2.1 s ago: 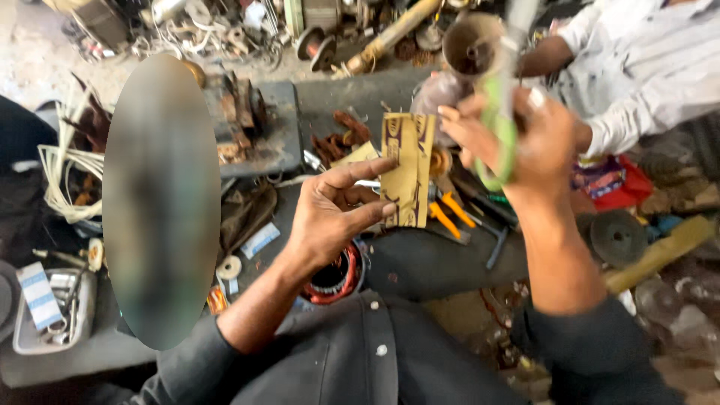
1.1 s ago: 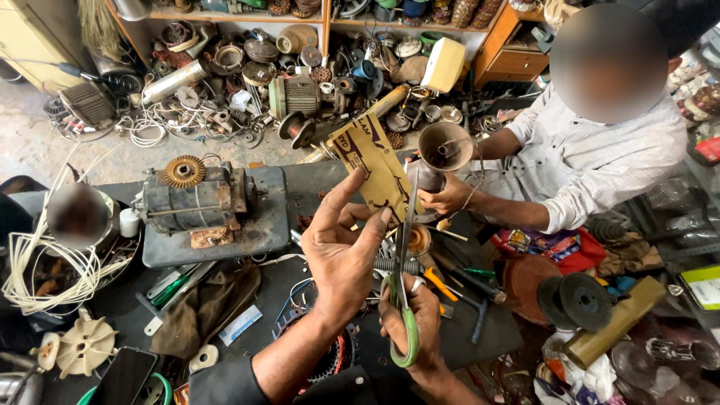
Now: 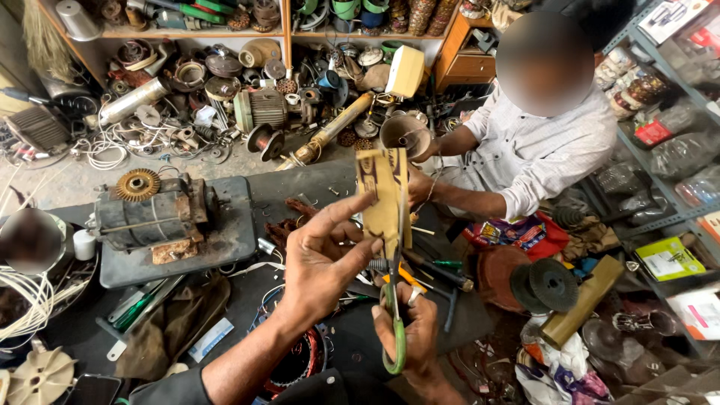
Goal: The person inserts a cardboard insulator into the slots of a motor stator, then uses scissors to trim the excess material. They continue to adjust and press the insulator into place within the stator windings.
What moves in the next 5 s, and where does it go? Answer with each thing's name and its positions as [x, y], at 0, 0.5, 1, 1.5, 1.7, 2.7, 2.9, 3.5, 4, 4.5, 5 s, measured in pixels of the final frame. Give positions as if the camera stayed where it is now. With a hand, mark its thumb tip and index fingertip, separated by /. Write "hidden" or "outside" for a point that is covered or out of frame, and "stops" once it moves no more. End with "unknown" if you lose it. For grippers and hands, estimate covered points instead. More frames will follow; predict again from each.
green-handled scissors: [394, 287] [428, 289] [473, 285] [508, 279] [511, 277] [317, 287] stops
tan cardboard insulator strip: [389, 200] [435, 226] [466, 250] [476, 260] [469, 263] [319, 289] [330, 276] [363, 255] [366, 270] [371, 299] [369, 316]
printed cardboard template piece: [372, 200] [422, 228] [463, 248] [474, 258] [466, 262] [295, 294] [304, 289] [289, 303] stops
left hand: [377, 247]/[371, 198] [412, 271]/[414, 222] [446, 288]/[453, 242] [457, 295]/[466, 253] [451, 298]/[459, 257] [331, 303]/[313, 298] [332, 299]/[314, 295] [349, 263]/[336, 251] [361, 285]/[353, 272] [358, 308]/[358, 297] [364, 327]/[360, 312]
right hand: [378, 310]/[380, 305] [409, 306]/[412, 304] [450, 303]/[449, 300] [494, 295]/[507, 298] [498, 292]/[513, 290] [342, 271]/[335, 266] [336, 268]/[328, 260] [376, 246]/[357, 240] [378, 276]/[368, 262] [377, 292]/[374, 289] [379, 312]/[373, 307]

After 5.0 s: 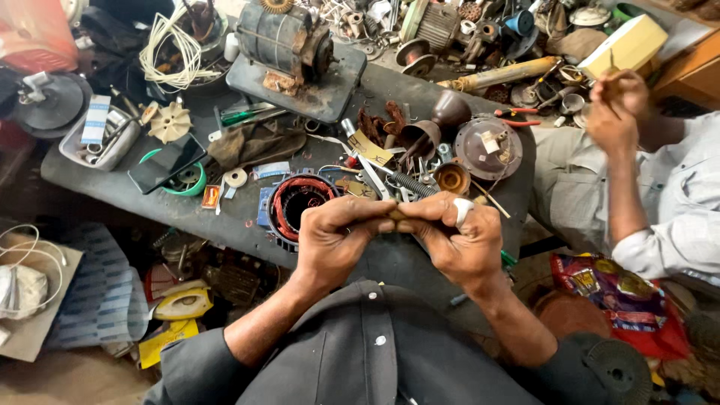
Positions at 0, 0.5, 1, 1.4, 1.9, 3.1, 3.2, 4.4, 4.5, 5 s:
tan cardboard insulator strip: [396, 214] [374, 205] [308, 186] [308, 174] [309, 165] [314, 259] [313, 260] [312, 254] [310, 254] [307, 249]
left hand: [385, 220]/[391, 203] [351, 205]/[352, 196] [291, 181]/[293, 171] [292, 176]/[294, 157] [290, 161]/[289, 146] [283, 263]/[288, 239] [284, 262]/[290, 239] [287, 257]/[295, 234] [286, 257]/[294, 235] [287, 254]/[296, 240]
right hand: [406, 219]/[404, 208] [381, 213]/[383, 196] [320, 189]/[319, 176] [320, 183]/[321, 169] [319, 180]/[328, 169] [326, 268]/[319, 255] [323, 268]/[317, 256] [323, 263]/[316, 248] [320, 262]/[315, 248] [317, 257]/[312, 244]

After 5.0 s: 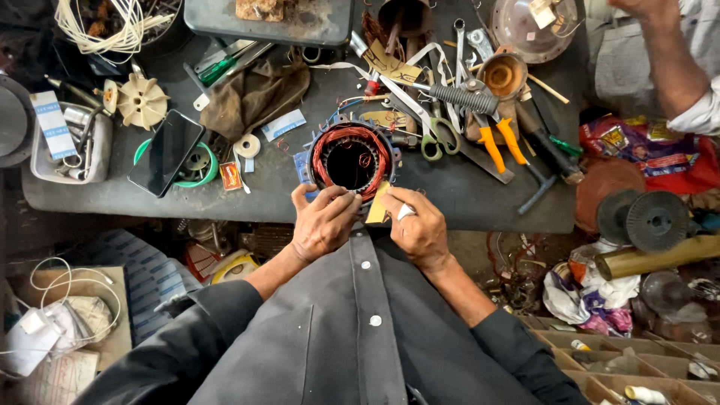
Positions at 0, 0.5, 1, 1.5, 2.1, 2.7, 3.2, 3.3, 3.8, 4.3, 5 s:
tan cardboard insulator strip: [379, 204] [368, 210] [366, 208] [364, 212] [365, 202] [382, 203] [393, 220] [396, 221] [398, 212] [406, 201] [429, 171]
left hand: [353, 214]/[359, 196] [354, 218]/[364, 197] [355, 215]/[361, 195] [356, 223]/[361, 196] [339, 217]/[349, 198] [366, 217]/[371, 200] [364, 218]/[367, 198] [369, 220]/[367, 200] [372, 220]/[369, 202] [368, 219]/[360, 200] [368, 186]/[324, 116]
right hand: [392, 208]/[384, 197] [389, 205]/[378, 195] [390, 197]/[376, 188] [386, 197]/[372, 191] [387, 195]/[374, 189] [399, 201]/[385, 191] [404, 202]/[397, 195] [408, 200]/[395, 193] [412, 193]/[397, 187] [415, 188]/[406, 182] [438, 175]/[439, 169]

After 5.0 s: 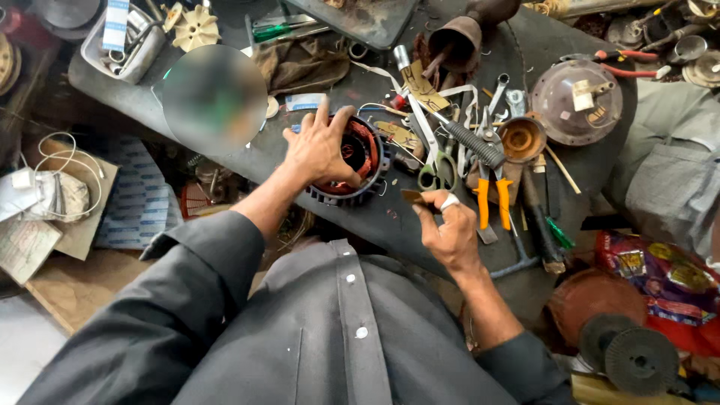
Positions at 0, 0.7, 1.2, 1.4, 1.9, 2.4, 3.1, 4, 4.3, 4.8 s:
tan cardboard insulator strip: [413, 197] [385, 227] [347, 203] [345, 200] [337, 190] [330, 192] [327, 184] [325, 188] [327, 185] [334, 195]
left hand: [355, 187]/[348, 107] [364, 180]/[356, 99] [363, 179]/[357, 101] [363, 177]/[356, 99] [364, 179]/[359, 100] [339, 155]/[345, 115] [306, 175]/[318, 154] [319, 172]/[334, 155] [320, 162]/[334, 143] [299, 205]/[322, 182]
right hand: [419, 205]/[422, 200] [403, 219]/[396, 212] [367, 198]/[361, 189] [366, 194]/[360, 185] [358, 184]/[356, 179] [350, 186]/[349, 181] [338, 190]/[339, 185] [332, 203]/[336, 186] [339, 200]/[342, 184] [346, 213]/[342, 204]

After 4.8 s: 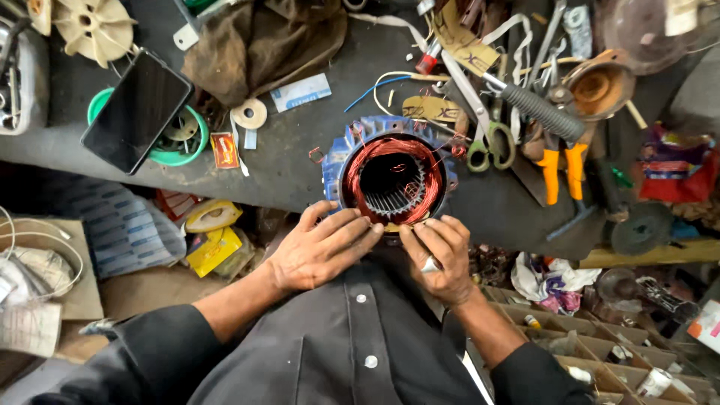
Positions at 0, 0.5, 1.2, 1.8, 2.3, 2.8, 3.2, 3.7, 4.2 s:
tan cardboard insulator strip: [390, 228] [393, 232] [395, 234] [407, 249] [392, 250] [388, 257] [388, 252] stops
left hand: [355, 257]/[380, 228] [362, 252]/[380, 231] [385, 255]/[386, 231] [381, 254]/[389, 233] [380, 249]/[389, 231] [378, 253]/[385, 231] [369, 250]/[387, 230] [378, 253]/[390, 230] [382, 253]/[389, 229]
right hand: [403, 237]/[401, 234] [401, 245]/[403, 240] [417, 235]/[410, 229] [431, 234]/[425, 231] [423, 234]/[414, 234] [426, 256]/[410, 254] [424, 245]/[412, 243] [426, 239]/[411, 237] [423, 242]/[408, 238]

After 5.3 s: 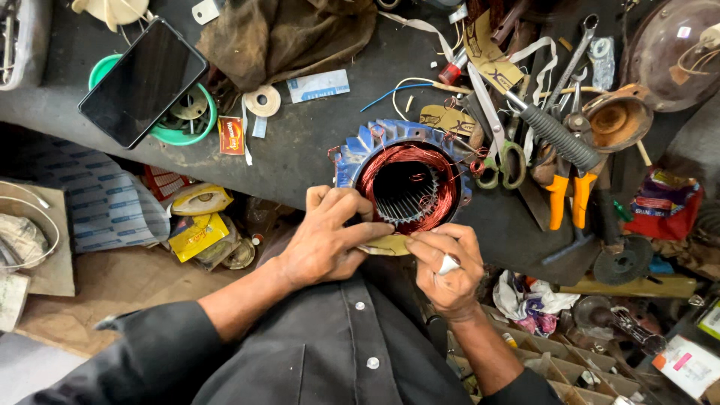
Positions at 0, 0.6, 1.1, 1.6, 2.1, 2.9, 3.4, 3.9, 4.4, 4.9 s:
tan cardboard insulator strip: [387, 244] [382, 239] [380, 233] [397, 243] [411, 240] [410, 239] [409, 236] [404, 236] [411, 240] [412, 245]
blue motor stator with copper windings: [403, 185] [402, 186] [405, 184] [397, 191] [391, 188] [387, 195] [381, 192] [383, 190] [387, 195] [385, 199]
left hand: [365, 254]/[388, 233] [347, 233]/[363, 222] [352, 238]/[367, 217] [366, 255]/[379, 236] [383, 251]/[399, 248] [394, 249]/[395, 247] [389, 245]/[396, 246] [389, 242]/[391, 239] [398, 249]/[399, 244] [394, 252]/[400, 253]
right hand: [422, 249]/[409, 242] [403, 247]/[398, 239] [396, 249]/[393, 235] [425, 247]/[428, 234] [432, 223]/[414, 203] [428, 202]/[413, 185] [419, 198]/[414, 183] [422, 203]/[418, 194] [420, 218]/[406, 186] [419, 218]/[402, 170]

